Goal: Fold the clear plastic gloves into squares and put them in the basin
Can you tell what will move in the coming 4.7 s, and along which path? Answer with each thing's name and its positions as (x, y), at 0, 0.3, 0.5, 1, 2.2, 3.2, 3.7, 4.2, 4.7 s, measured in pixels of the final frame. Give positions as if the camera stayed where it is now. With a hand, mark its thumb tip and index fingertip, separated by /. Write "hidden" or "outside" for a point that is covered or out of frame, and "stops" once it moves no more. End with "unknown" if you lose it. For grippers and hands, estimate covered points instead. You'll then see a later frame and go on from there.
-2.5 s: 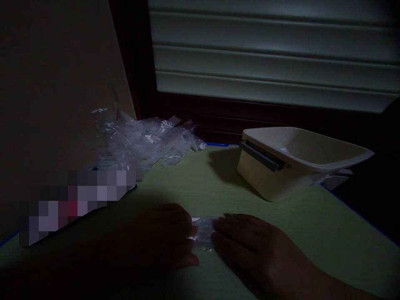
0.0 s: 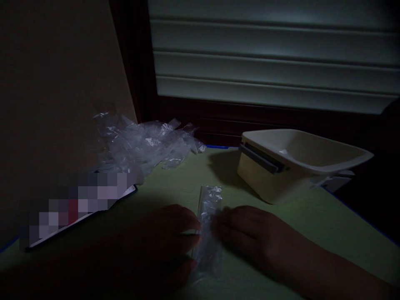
clear plastic glove, folded: (208, 233) (208, 235) (208, 233) (207, 227) (208, 216) (208, 216) (208, 214) (210, 216) (206, 218)
right hand: (227, 236)/(214, 235) (227, 252)/(213, 246) (224, 243)/(217, 247) (225, 250)/(216, 245) (216, 232)/(219, 231) (220, 237)/(207, 233) (219, 234)/(211, 240) (214, 233)/(206, 225) (217, 227)/(210, 211)

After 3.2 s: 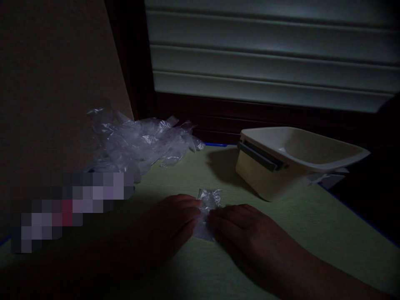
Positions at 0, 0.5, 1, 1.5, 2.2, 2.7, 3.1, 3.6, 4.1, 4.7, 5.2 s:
clear plastic glove, folded: (206, 214) (206, 212) (209, 214) (204, 216) (200, 225) (206, 244) (204, 246) (204, 244) (202, 239) (204, 231) (202, 222)
left hand: (192, 222)/(204, 213) (185, 224)/(205, 211) (191, 220)/(196, 221) (192, 212)/(190, 219) (193, 226)/(188, 218) (200, 246)/(189, 228) (201, 251)/(190, 232) (199, 240)/(187, 228) (195, 224)/(194, 230) (199, 239)/(193, 245) (197, 216)/(185, 230)
right hand: (219, 235)/(206, 231) (217, 232)/(209, 238) (213, 231)/(204, 223) (216, 225)/(209, 210) (216, 220)/(213, 228) (212, 231)/(198, 226) (215, 233)/(206, 237) (217, 235)/(212, 247) (206, 234)/(205, 233) (209, 221)/(207, 220) (208, 225)/(209, 223)

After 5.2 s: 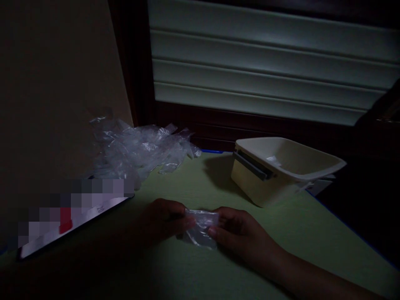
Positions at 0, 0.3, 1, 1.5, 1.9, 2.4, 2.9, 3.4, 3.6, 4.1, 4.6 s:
clear plastic glove, folded: (201, 228) (204, 226) (285, 143) (257, 157) (261, 158) (265, 160) (270, 162) stops
clear plastic glove: hidden hidden hidden hidden hidden hidden (133, 149) (134, 148) (146, 150) (194, 197) (186, 207)
left hand: (195, 222)/(184, 236) (193, 226)/(184, 243) (185, 230)/(197, 222) unknown
right hand: (206, 230)/(207, 229) (209, 222)/(211, 225) (289, 144)/(284, 147) (247, 151)/(244, 151) unknown

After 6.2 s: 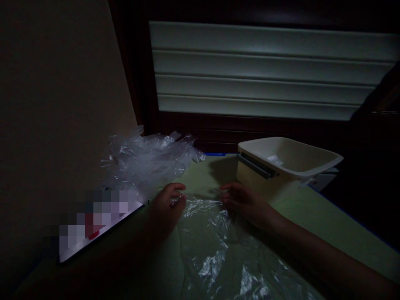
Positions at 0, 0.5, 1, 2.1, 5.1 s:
clear plastic glove: (217, 248) (214, 245) (218, 243) (211, 236) hidden
left hand: (186, 196)/(185, 189) (202, 237)/(205, 209) (202, 235)/(199, 204) (198, 224)/(192, 202) unknown
right hand: (220, 202)/(220, 192) (231, 206)/(220, 194) (233, 204)/(227, 200) (218, 210)/(214, 190) unknown

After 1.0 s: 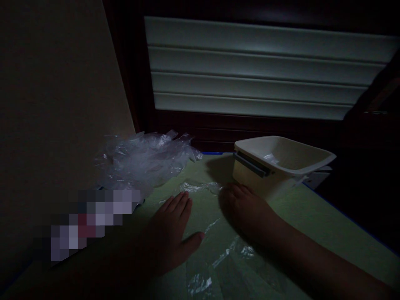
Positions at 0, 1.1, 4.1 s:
clear plastic glove: (214, 242) (207, 234) hidden
left hand: (199, 234)/(195, 203) (194, 223)/(188, 201) unknown
right hand: (230, 202)/(223, 199) (215, 209)/(210, 188) unknown

